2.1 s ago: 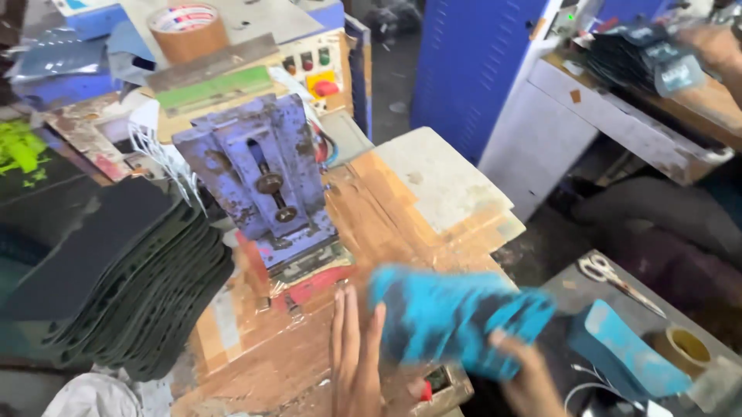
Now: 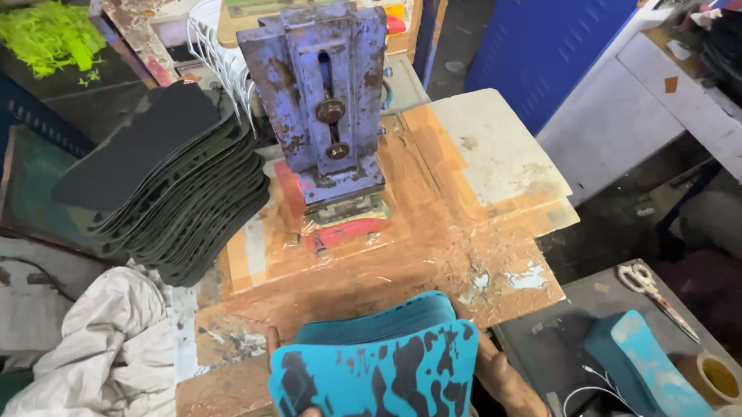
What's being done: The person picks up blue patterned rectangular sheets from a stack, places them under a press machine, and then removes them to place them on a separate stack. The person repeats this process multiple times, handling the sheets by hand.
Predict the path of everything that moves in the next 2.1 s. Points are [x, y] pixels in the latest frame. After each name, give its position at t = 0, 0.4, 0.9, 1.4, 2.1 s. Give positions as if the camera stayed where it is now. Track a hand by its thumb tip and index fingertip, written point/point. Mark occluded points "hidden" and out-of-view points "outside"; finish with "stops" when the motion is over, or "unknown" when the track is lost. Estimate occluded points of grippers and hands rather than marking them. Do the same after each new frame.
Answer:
stack of blue patterned sheets: [377, 365] [411, 356] [562, 114] [471, 128] [451, 127]
left hand: outside/[285, 362] [340, 366]/[297, 292] [330, 340]/[316, 312] [337, 349]/[319, 319] [451, 219]/[411, 192]
right hand: [517, 342]/[450, 306] [486, 363]/[457, 325] [606, 172]/[577, 140] [486, 143]/[505, 177] [503, 156]/[503, 150]

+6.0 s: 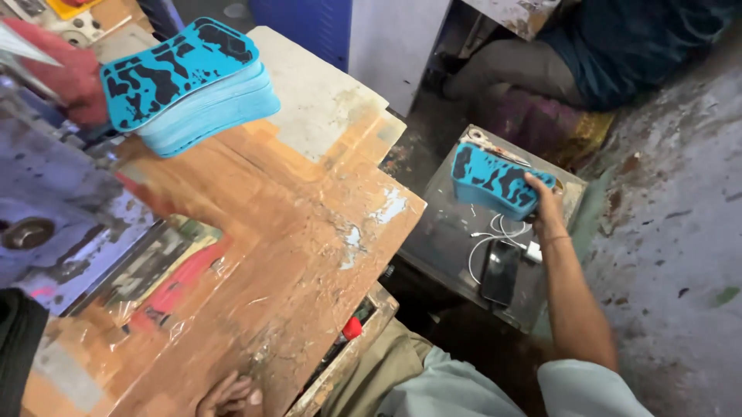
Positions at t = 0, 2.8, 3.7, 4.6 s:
stack of blue patterned sheets: [499, 182] [310, 298] [336, 119] [329, 120]
left hand: [240, 394]/[226, 373] [365, 361]/[304, 327] [274, 348]/[231, 335] outside
right hand: [528, 176]/[531, 176] [393, 282]/[332, 268] [336, 96]/[338, 110] [293, 368]/[262, 337]

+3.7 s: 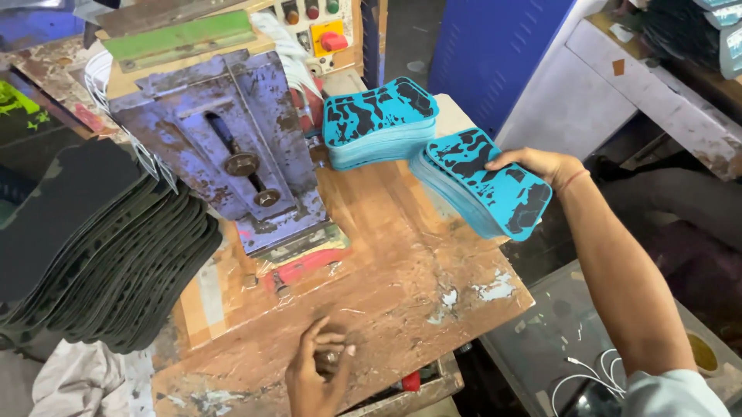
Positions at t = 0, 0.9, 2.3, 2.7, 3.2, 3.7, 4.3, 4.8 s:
blue patterned sheet: hidden [354, 313] [315, 254] [315, 254] [315, 254] [315, 254] [315, 254] [321, 247]
blue patterned sheet: hidden hidden hidden hidden hidden [387, 313] [371, 304] [372, 304]
left hand: [348, 347]/[322, 317] [225, 366]/[193, 345] [241, 382]/[224, 366] [233, 387]/[213, 374] [239, 388]/[219, 375] [242, 384]/[222, 371] [257, 293]/[228, 273] [285, 280]/[278, 265]
right hand: [490, 165]/[485, 176] [357, 373]/[347, 332] [346, 377]/[339, 340] [348, 385]/[344, 347] [453, 217]/[490, 179] [376, 348]/[376, 310] [346, 334]/[350, 313] [346, 333]/[349, 311]

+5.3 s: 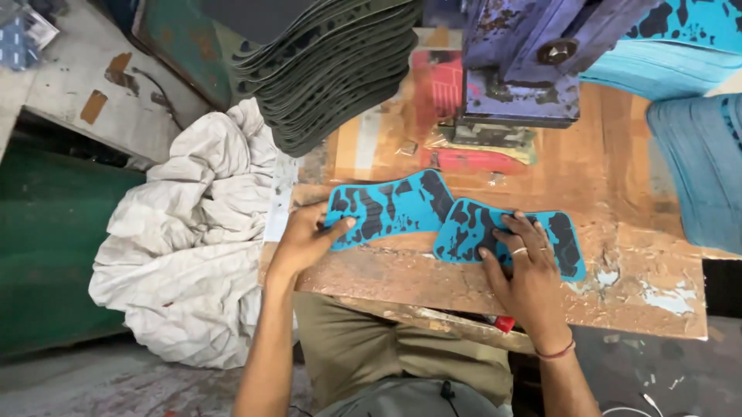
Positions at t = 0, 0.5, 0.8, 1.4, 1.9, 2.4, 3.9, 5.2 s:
blue patterned sheet: [388, 208] [381, 203] [377, 199] [338, 182] [337, 181] [344, 188] [333, 192] [342, 188]
blue patterned sheet: [508, 239] [508, 237] [500, 234] [513, 234] [513, 234] [506, 233] [488, 151] [488, 151]
left hand: [350, 223]/[352, 216] [344, 214]/[348, 200] [337, 211]/[339, 195] [303, 206]/[302, 190] [304, 205]/[304, 192] [306, 206]/[306, 191] [349, 210]/[334, 189] [354, 207]/[336, 182]
right hand: [484, 252]/[496, 234] [484, 252]/[496, 233] [533, 269]/[540, 254] [547, 309]/[562, 311] [553, 307]/[566, 314] [445, 294]/[471, 241] [442, 277]/[450, 247] [440, 274]/[447, 247]

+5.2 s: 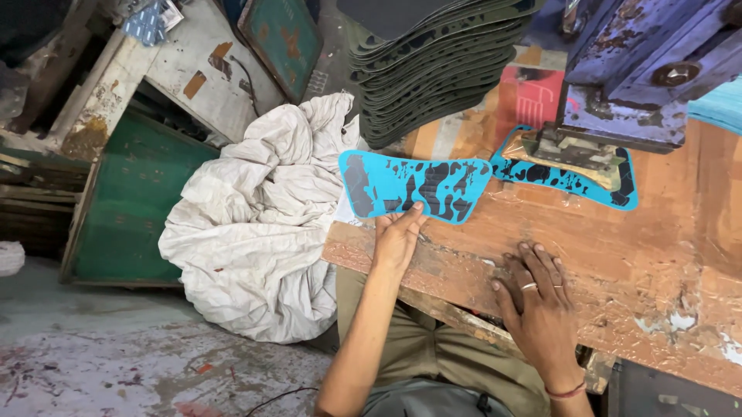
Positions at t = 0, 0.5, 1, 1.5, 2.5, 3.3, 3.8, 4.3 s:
blue patterned sheet: [415, 185] [413, 185] [414, 186] [411, 188] [418, 166] stops
left hand: [420, 206]/[407, 180] [419, 206]/[403, 178] [420, 207]/[404, 180] [419, 210]/[400, 181] [379, 187]/[376, 160] [359, 177]/[377, 164] [351, 176]/[377, 164] [352, 175]/[377, 162]
right hand: [498, 284]/[510, 259] [498, 284]/[509, 257] [497, 283]/[510, 258] [501, 284]/[513, 258] [476, 176]/[473, 169] stops

